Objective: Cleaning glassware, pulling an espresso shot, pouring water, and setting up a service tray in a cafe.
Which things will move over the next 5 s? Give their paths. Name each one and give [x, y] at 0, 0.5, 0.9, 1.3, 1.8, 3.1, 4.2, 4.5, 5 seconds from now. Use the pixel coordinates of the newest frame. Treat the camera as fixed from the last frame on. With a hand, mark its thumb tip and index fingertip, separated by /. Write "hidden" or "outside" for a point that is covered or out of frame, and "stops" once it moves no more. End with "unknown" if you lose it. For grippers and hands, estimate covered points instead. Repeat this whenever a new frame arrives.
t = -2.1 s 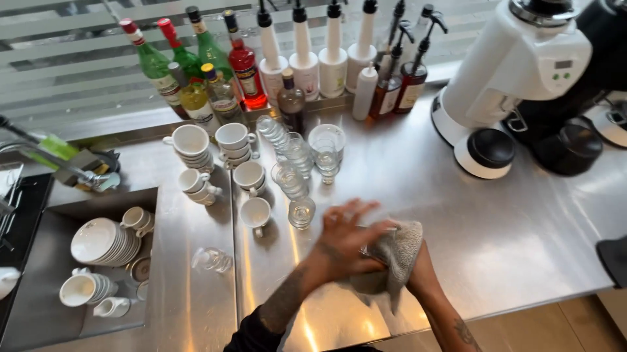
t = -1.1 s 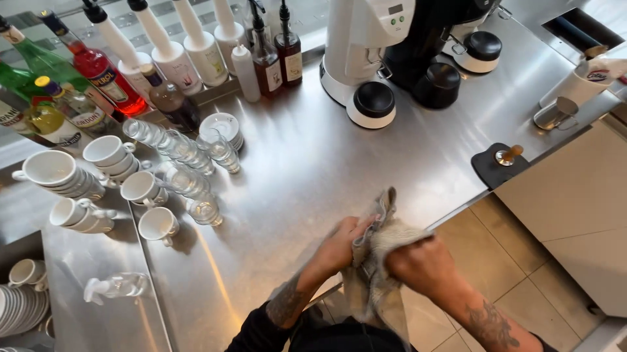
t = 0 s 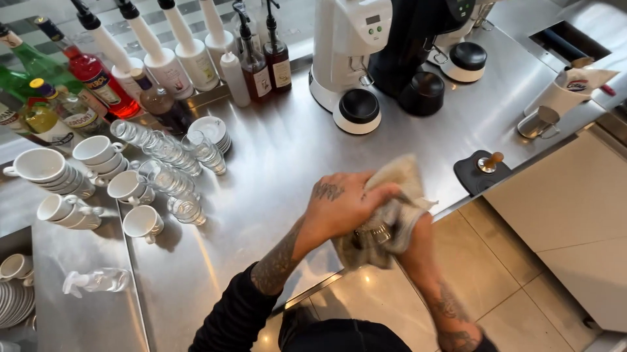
gray-beige towel: [392, 210] [361, 226] [327, 242] [322, 256] [303, 242] [208, 250] [352, 271] [377, 278] [410, 296]
small clear glass: [374, 233] hidden hidden hidden [300, 219] stops
small clear glass: [185, 209] [185, 209] [185, 209] [185, 209] [185, 209] [207, 258] [364, 273] [382, 275] [421, 280]
left hand: [391, 196]/[382, 199] [359, 198]/[360, 198] [326, 200]/[331, 209] [315, 213]/[318, 229] [270, 218]/[285, 213] [190, 245]/[222, 237] [342, 267]/[344, 251] [373, 265]/[373, 270] [397, 259]/[390, 267]
right hand: [375, 228]/[385, 209] [366, 224]/[365, 215] [340, 229]/[342, 221] [337, 236]/[335, 228] [321, 242]/[319, 235] [250, 249]/[251, 241] [369, 281]/[367, 275] [395, 283]/[395, 277] [404, 286]/[402, 274]

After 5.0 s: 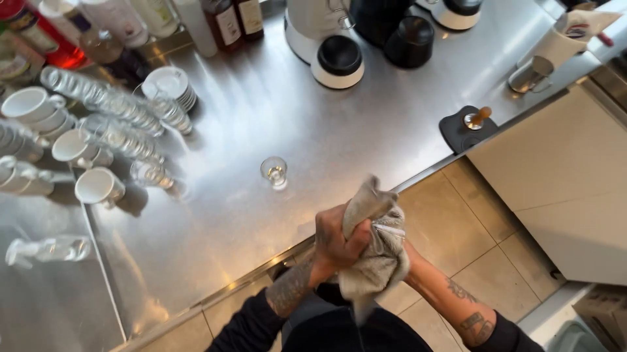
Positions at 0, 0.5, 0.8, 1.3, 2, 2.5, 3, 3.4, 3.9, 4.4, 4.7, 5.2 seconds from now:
gray-beige towel: [375, 246] [339, 240] [258, 212] [189, 217] [177, 188] [177, 188] [208, 214] [164, 175] [190, 193] [435, 270] [541, 336] outside
small clear glass: [274, 172] [274, 172] [274, 172] [274, 172] [271, 171] [192, 246] [146, 298] [139, 288] [154, 297] [302, 208] [483, 218] outside
small clear glass: [389, 231] [349, 220] [283, 213] [197, 199] [165, 211] [157, 224] [115, 265] [112, 253] [129, 262] [322, 157] [515, 182] outside
small clear glass: [150, 173] [150, 173] [150, 173] [150, 173] [150, 173] [150, 173] [150, 173] [150, 173] [165, 165] [440, 248] [537, 299] outside
left hand: [365, 209]/[361, 219] [313, 208]/[321, 212] [254, 206]/[260, 197] [191, 219]/[188, 185] [190, 223]/[164, 207] [160, 241]/[174, 218] [107, 284]/[131, 255] [107, 271]/[134, 250] [117, 276]/[144, 254] [295, 156]/[327, 157] [477, 173]/[511, 190] outside
right hand: [376, 237]/[375, 225] [339, 224]/[337, 214] [295, 209]/[290, 202] [225, 203]/[227, 208] [270, 183]/[287, 161] [204, 263]/[200, 229] [203, 176]/[204, 166] [151, 136]/[168, 126] [191, 158]/[200, 164] [484, 269]/[474, 264] outside outside

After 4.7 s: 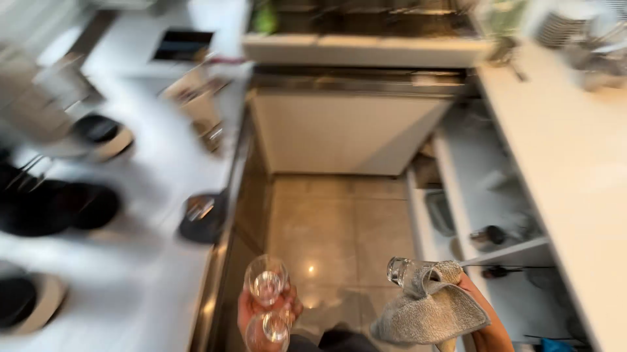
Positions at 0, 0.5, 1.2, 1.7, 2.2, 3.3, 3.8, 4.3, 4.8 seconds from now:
gray-beige towel: [429, 308] [610, 180] outside outside outside outside outside [625, 159] outside
small clear glass: [267, 333] [456, 196] [610, 116] outside outside outside stops
small clear glass: [266, 280] [450, 172] [623, 95] outside outside stops
small clear glass: [411, 273] [626, 159] hidden hidden hidden outside outside outside outside
left hand: [249, 289]/[278, 277] [431, 175]/[458, 175] [588, 104]/[620, 107] outside outside/[620, 92] outside outside outside outside
right hand: [495, 269]/[486, 272] outside/[626, 181] outside outside outside outside outside outside outside

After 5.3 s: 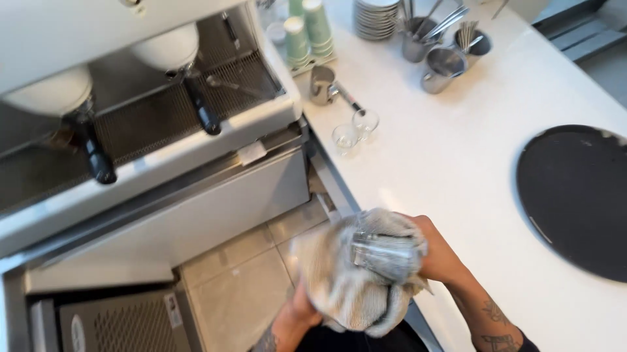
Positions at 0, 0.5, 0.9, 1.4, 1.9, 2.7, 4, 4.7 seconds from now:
gray-beige towel: [355, 276] [404, 264] [413, 268] [391, 240] [407, 246] [370, 226] [318, 222] [293, 208]
small clear glass: [384, 254] [412, 245] [422, 247] [404, 241] [420, 228] [378, 227] [376, 166] [397, 153]
left hand: [337, 254]/[358, 248] [393, 243]/[393, 235] [408, 231]/[406, 226] [399, 216]/[392, 219] [402, 216]/[399, 212] [374, 186]/[368, 198] [315, 179]/[332, 196] [287, 184]/[311, 195]
right hand: [383, 248]/[380, 224] [394, 253]/[395, 238] [409, 236]/[407, 229] [400, 244]/[405, 237] [400, 232]/[406, 220] [380, 222]/[387, 214] [352, 178]/[375, 165] [353, 200]/[381, 167]

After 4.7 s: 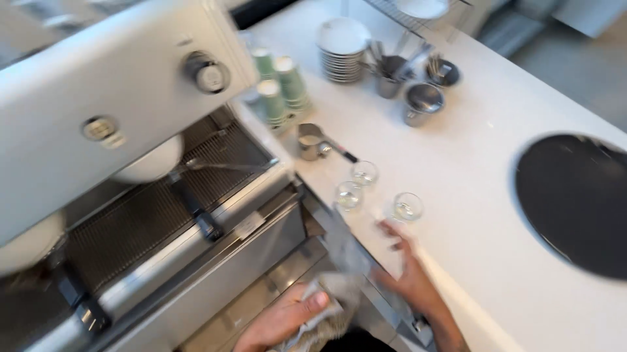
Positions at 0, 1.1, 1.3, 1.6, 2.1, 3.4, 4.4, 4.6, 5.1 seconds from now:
gray-beige towel: [328, 308] [173, 313] [58, 345] outside outside outside stops
left hand: [318, 286]/[339, 282] outside outside outside outside outside outside outside outside
right hand: [375, 264]/[394, 222] [286, 224]/[271, 219] [225, 189]/[216, 183] outside outside [76, 175]/[67, 136] outside outside outside

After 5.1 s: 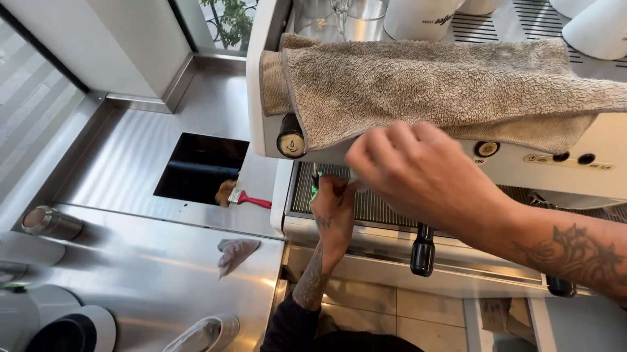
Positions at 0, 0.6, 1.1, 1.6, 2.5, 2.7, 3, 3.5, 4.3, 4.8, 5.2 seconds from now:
white ceramic cup: [355, 183] [354, 185] [354, 187] [353, 200] [359, 192] stops
black-handled portafilter: [558, 282] [558, 282] [558, 282] [558, 282] [558, 282] [558, 282] [558, 282] [558, 282] [558, 282] [550, 250] [510, 225]
left hand: [353, 186]/[339, 186] [358, 184]/[342, 186] [359, 189]/[344, 190] [353, 204]/[341, 208] [291, 214]/[284, 208] [286, 219]/[284, 210] [300, 228]/[288, 215] [308, 236]/[291, 214] [308, 240]/[294, 221] [320, 295]/[307, 278] [342, 330]/[332, 317]
right hand: [378, 178]/[359, 143] [403, 171]/[357, 144] [396, 171]/[357, 143] [392, 174]/[359, 144] [396, 177]/[363, 155] [405, 177]/[367, 162] [405, 180]/[369, 161] [401, 176]/[368, 158] [334, 349]/[330, 307] [551, 236]/[518, 237] [486, 216]/[488, 225]

